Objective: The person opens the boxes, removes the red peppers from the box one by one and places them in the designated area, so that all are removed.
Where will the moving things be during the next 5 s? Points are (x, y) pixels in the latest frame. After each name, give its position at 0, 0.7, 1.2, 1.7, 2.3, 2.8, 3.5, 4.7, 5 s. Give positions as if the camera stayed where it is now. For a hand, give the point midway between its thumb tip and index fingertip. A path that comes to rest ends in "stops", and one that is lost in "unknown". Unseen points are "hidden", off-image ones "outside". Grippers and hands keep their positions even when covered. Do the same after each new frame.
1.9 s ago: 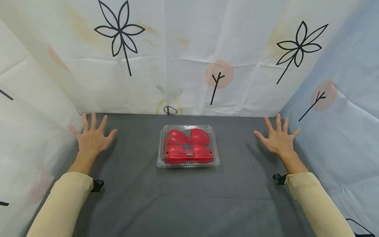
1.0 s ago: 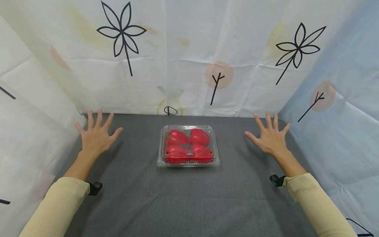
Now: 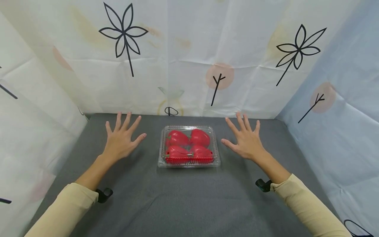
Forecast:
left hand: (140, 126) (156, 137) (158, 139) (158, 146) (159, 156) stops
right hand: (224, 130) (201, 145) (189, 159) (183, 166) (174, 168) (170, 168) (167, 167) (167, 166) (172, 163)

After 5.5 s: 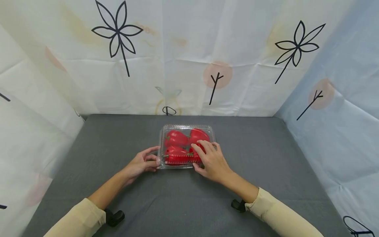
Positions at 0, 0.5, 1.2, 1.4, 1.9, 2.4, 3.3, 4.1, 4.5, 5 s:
left hand: (158, 156) (158, 155) (157, 156) (157, 156) (158, 154) (156, 154) (157, 157) (158, 163) (159, 166) (159, 169)
right hand: (192, 155) (202, 150) (208, 150) (209, 150) (212, 150) (214, 150) (213, 149) (216, 133) (217, 123) (215, 116)

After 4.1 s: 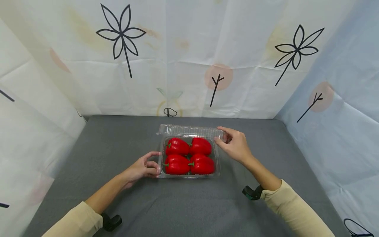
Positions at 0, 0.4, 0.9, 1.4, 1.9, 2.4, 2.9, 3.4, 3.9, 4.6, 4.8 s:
left hand: (159, 163) (160, 166) (160, 168) (161, 174) (161, 178) (161, 180) (161, 179) (161, 177) stops
right hand: (216, 134) (218, 124) (215, 117) (215, 117) (214, 125) (212, 131) (215, 134) (208, 155) (205, 172) (201, 178) (201, 178)

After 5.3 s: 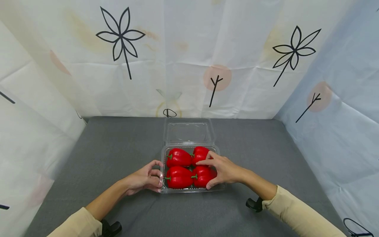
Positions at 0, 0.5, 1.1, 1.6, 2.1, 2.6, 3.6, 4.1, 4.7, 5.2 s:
red bell pepper: (204, 176) (204, 177) (204, 176) (204, 175) (204, 172) (219, 150) (249, 137) (255, 140) stops
right hand: (200, 177) (201, 177) (202, 176) (204, 173) (206, 170) (221, 147) (251, 131) (257, 134) (256, 134) (256, 130)

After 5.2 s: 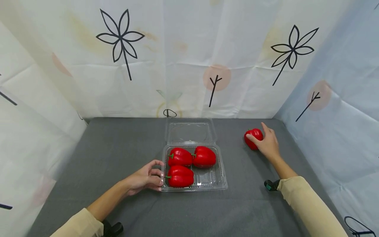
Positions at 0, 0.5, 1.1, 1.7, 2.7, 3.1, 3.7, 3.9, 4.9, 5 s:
red bell pepper: (204, 157) (204, 157) (204, 157) (204, 157) (204, 160) (205, 155) (218, 138) (224, 134) (233, 137) (232, 137)
right hand: (256, 129) (230, 130) (210, 144) (203, 153) (201, 158) (203, 152) (220, 133) (226, 129) (235, 132) (235, 132)

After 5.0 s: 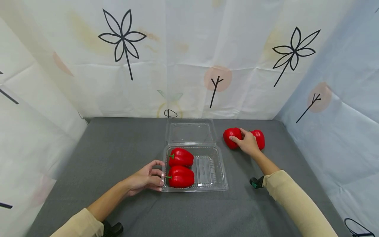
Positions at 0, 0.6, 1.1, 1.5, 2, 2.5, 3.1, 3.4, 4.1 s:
right hand: (236, 133) (230, 131) (206, 142) (193, 161) (185, 172) (181, 174) stops

